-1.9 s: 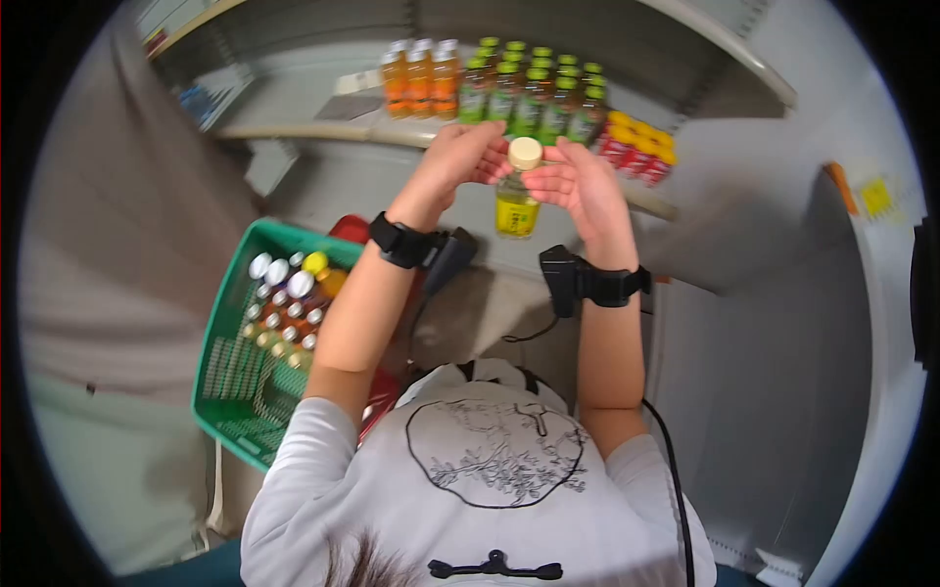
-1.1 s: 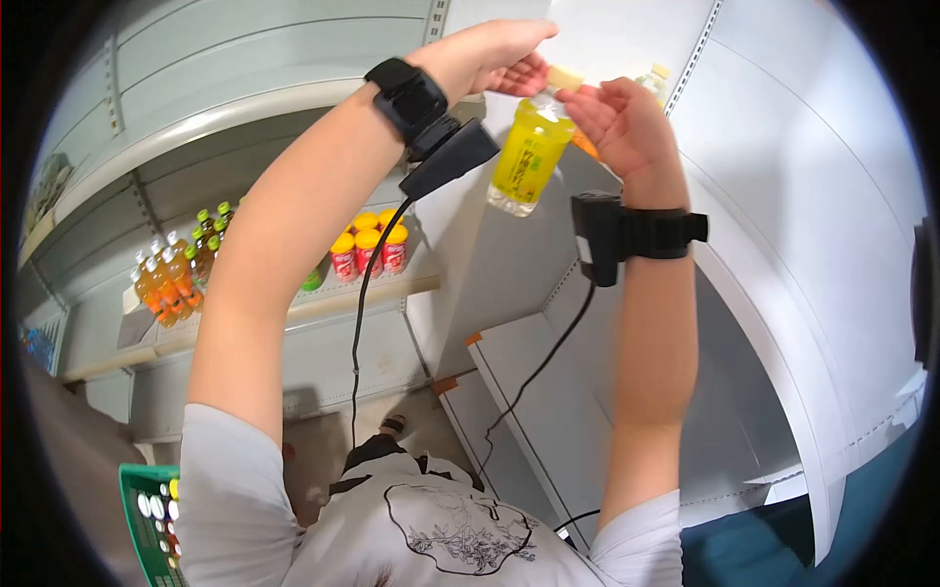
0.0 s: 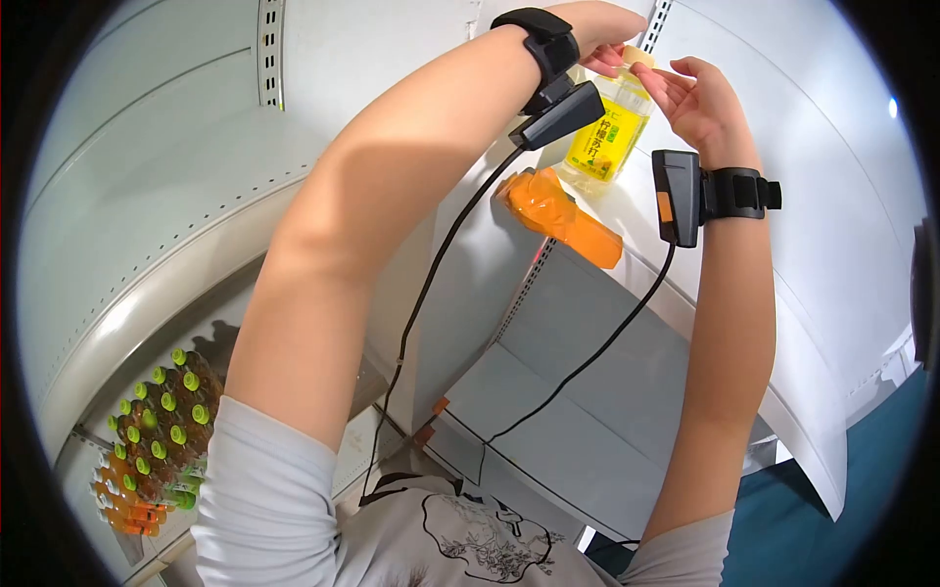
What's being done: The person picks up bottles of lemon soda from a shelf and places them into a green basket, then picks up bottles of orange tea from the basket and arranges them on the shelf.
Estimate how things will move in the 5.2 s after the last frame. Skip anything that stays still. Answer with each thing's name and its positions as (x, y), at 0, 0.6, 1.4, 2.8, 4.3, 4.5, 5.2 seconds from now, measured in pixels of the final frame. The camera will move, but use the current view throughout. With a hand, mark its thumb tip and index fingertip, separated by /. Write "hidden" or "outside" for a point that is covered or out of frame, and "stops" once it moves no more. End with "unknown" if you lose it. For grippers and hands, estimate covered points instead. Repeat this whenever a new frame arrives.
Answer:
yellow-label lemon soda bottle: (609, 129) (602, 117) (611, 118) (642, 144) hidden hidden hidden
left hand: (641, 26)/(634, 55) (618, 20)/(614, 52) (595, 55)/(628, 87) (554, 109)/(534, 121) outside outside unknown
right hand: (673, 62)/(657, 68) (685, 77)/(667, 77) (659, 92)/(628, 93) (739, 213)/(692, 177) (285, 586)/outside outside outside

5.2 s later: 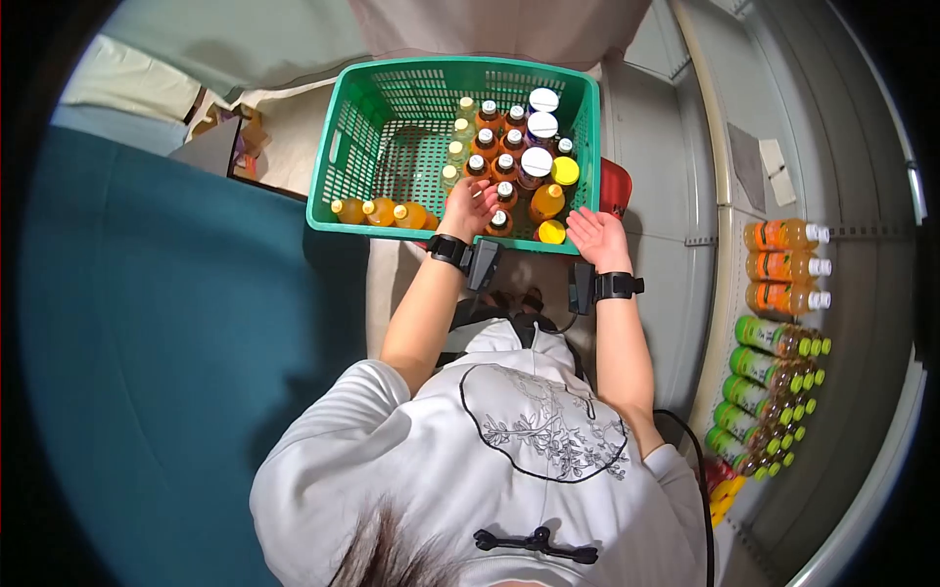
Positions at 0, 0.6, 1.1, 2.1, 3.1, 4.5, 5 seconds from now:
yellow-label lemon soda bottle: (451, 181) (451, 181) (451, 181) (449, 183) (489, 133) outside outside
left hand: (469, 178)/(486, 182) (431, 193)/(445, 193) (416, 170)/(428, 176) (444, 163)/(449, 170) (478, 111)/(489, 119) outside unknown
right hand: (597, 215)/(581, 209) (562, 194)/(544, 193) (471, 168)/(463, 177) (453, 174)/(453, 176) (519, 127)/(507, 124) outside unknown

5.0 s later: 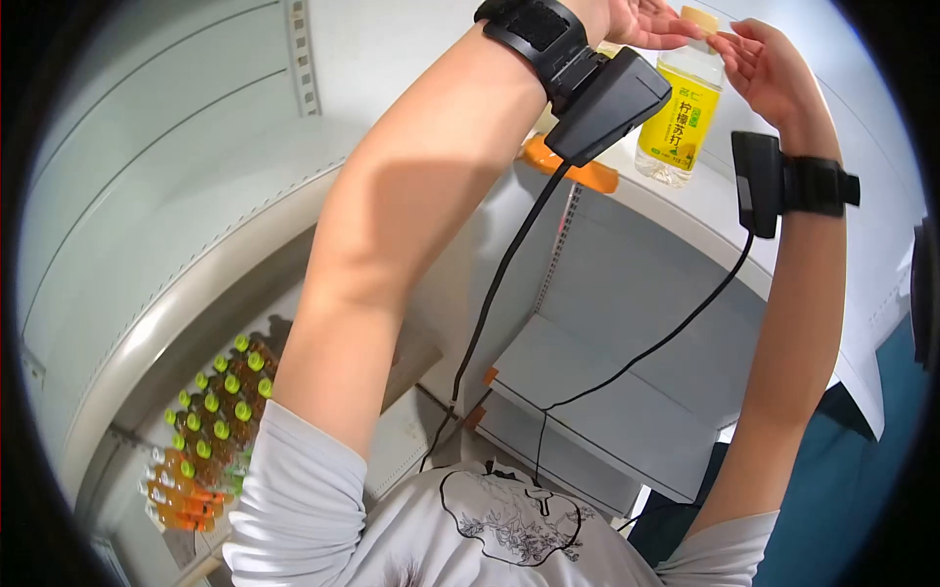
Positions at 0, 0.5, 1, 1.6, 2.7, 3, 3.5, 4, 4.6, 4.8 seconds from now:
yellow-label lemon soda bottle: (680, 109) (665, 119) (660, 119) (649, 103) (642, 98) stops
left hand: outside/(679, 19) (658, 42)/(662, 53) (671, 100)/(664, 110) (671, 112)/(666, 117) (659, 136)/(650, 131) (646, 186)/(615, 159) (330, 488)/(309, 470) outside unknown
right hand: (735, 23)/(721, 31) (711, 62)/(698, 69) (702, 112)/(689, 121) (675, 108)/(666, 111) (682, 109)/(668, 114) (653, 101)/(626, 96) (394, 411)/(380, 420) outside outside outside

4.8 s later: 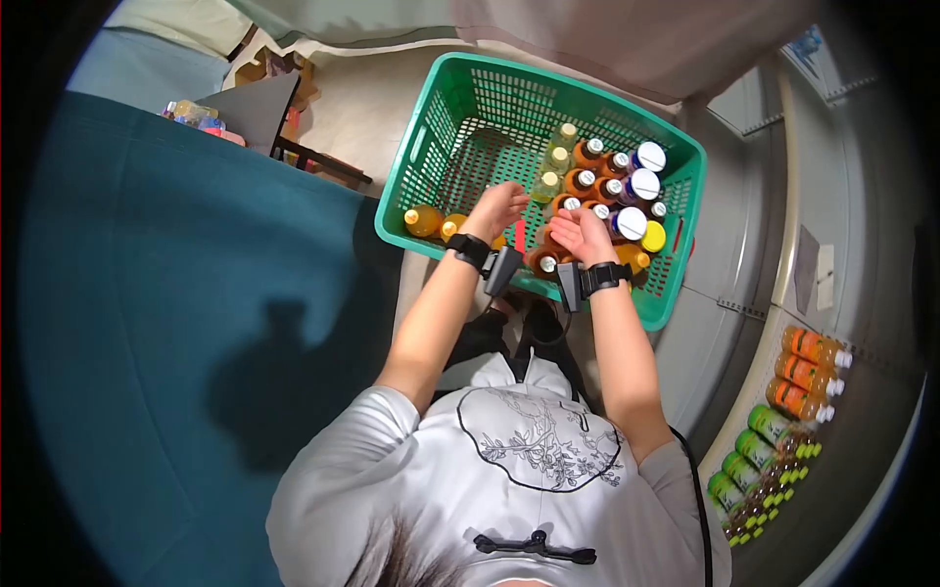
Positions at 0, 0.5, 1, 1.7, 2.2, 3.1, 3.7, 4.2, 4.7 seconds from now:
yellow-label lemon soda bottle: (546, 188) (548, 183) (548, 183) (542, 168) (583, 189) (664, 546) outside outside outside
left hand: (516, 185)/(525, 192) (540, 172)/(541, 179) (547, 174)/(550, 178) (527, 157)/(541, 155) (574, 152)/(599, 157) (696, 549)/(690, 550) outside outside unknown
right hand: (572, 211)/(560, 211) (551, 187)/(552, 185) (550, 181)/(545, 177) (566, 165)/(556, 163) (642, 183)/(624, 179) (662, 577)/(669, 566) outside outside unknown

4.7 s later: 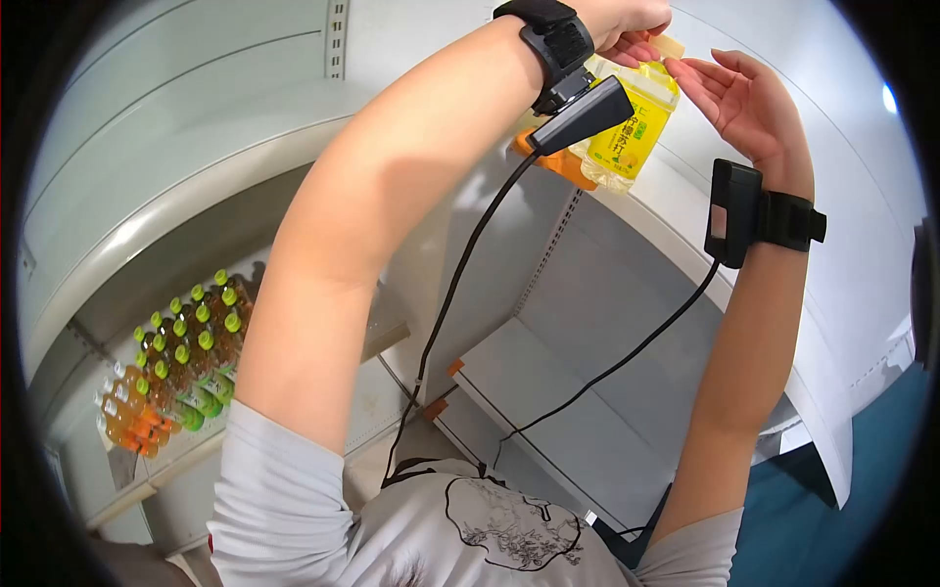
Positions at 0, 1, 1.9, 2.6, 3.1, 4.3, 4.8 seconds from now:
yellow-label lemon soda bottle: (634, 123) (654, 123) (656, 119) (644, 117) stops
left hand: (660, 29)/(662, 45) (653, 69)/(652, 78) (649, 113)/(643, 116) (624, 126)/(631, 128) (367, 373)/(373, 364) outside outside
right hand: (714, 56)/(686, 63) (703, 92)/(689, 90) (691, 111)/(676, 108) (696, 135)/(678, 124) (565, 266)/(529, 259) outside outside

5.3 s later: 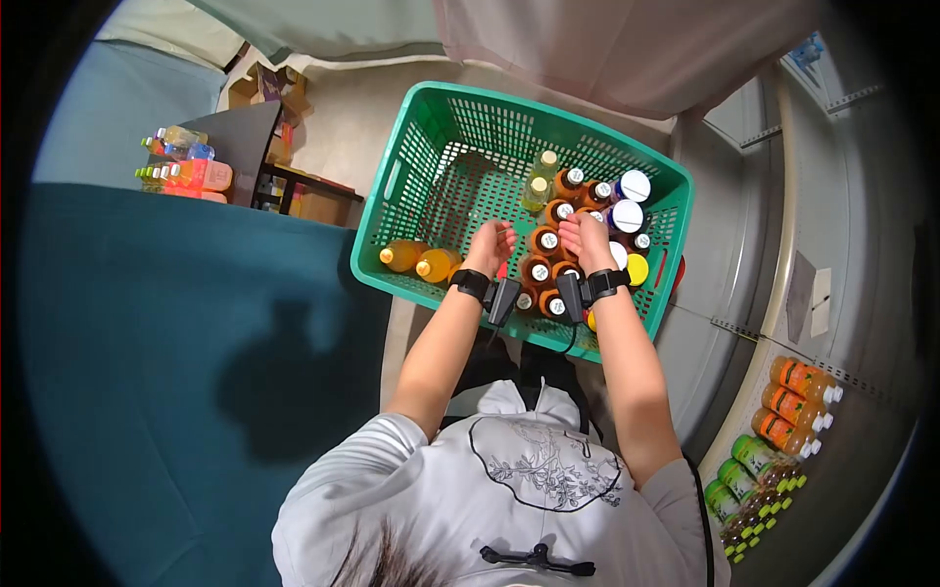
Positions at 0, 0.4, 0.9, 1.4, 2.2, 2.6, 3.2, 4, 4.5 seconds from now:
yellow-label lemon soda bottle: (536, 195) (536, 195) (536, 194) (525, 201) (571, 252) (624, 375) outside outside outside
left hand: (498, 224)/(508, 225) (521, 186)/(524, 188) (533, 187)/(533, 184) (520, 195)/(524, 186) (561, 225)/(582, 229) (650, 371)/(659, 385) outside unknown
right hand: (577, 213)/(566, 217) (542, 188)/(537, 193) (537, 183)/(534, 182) (528, 190)/(522, 186) (634, 263)/(612, 263) (691, 434)/(670, 416) outside unknown

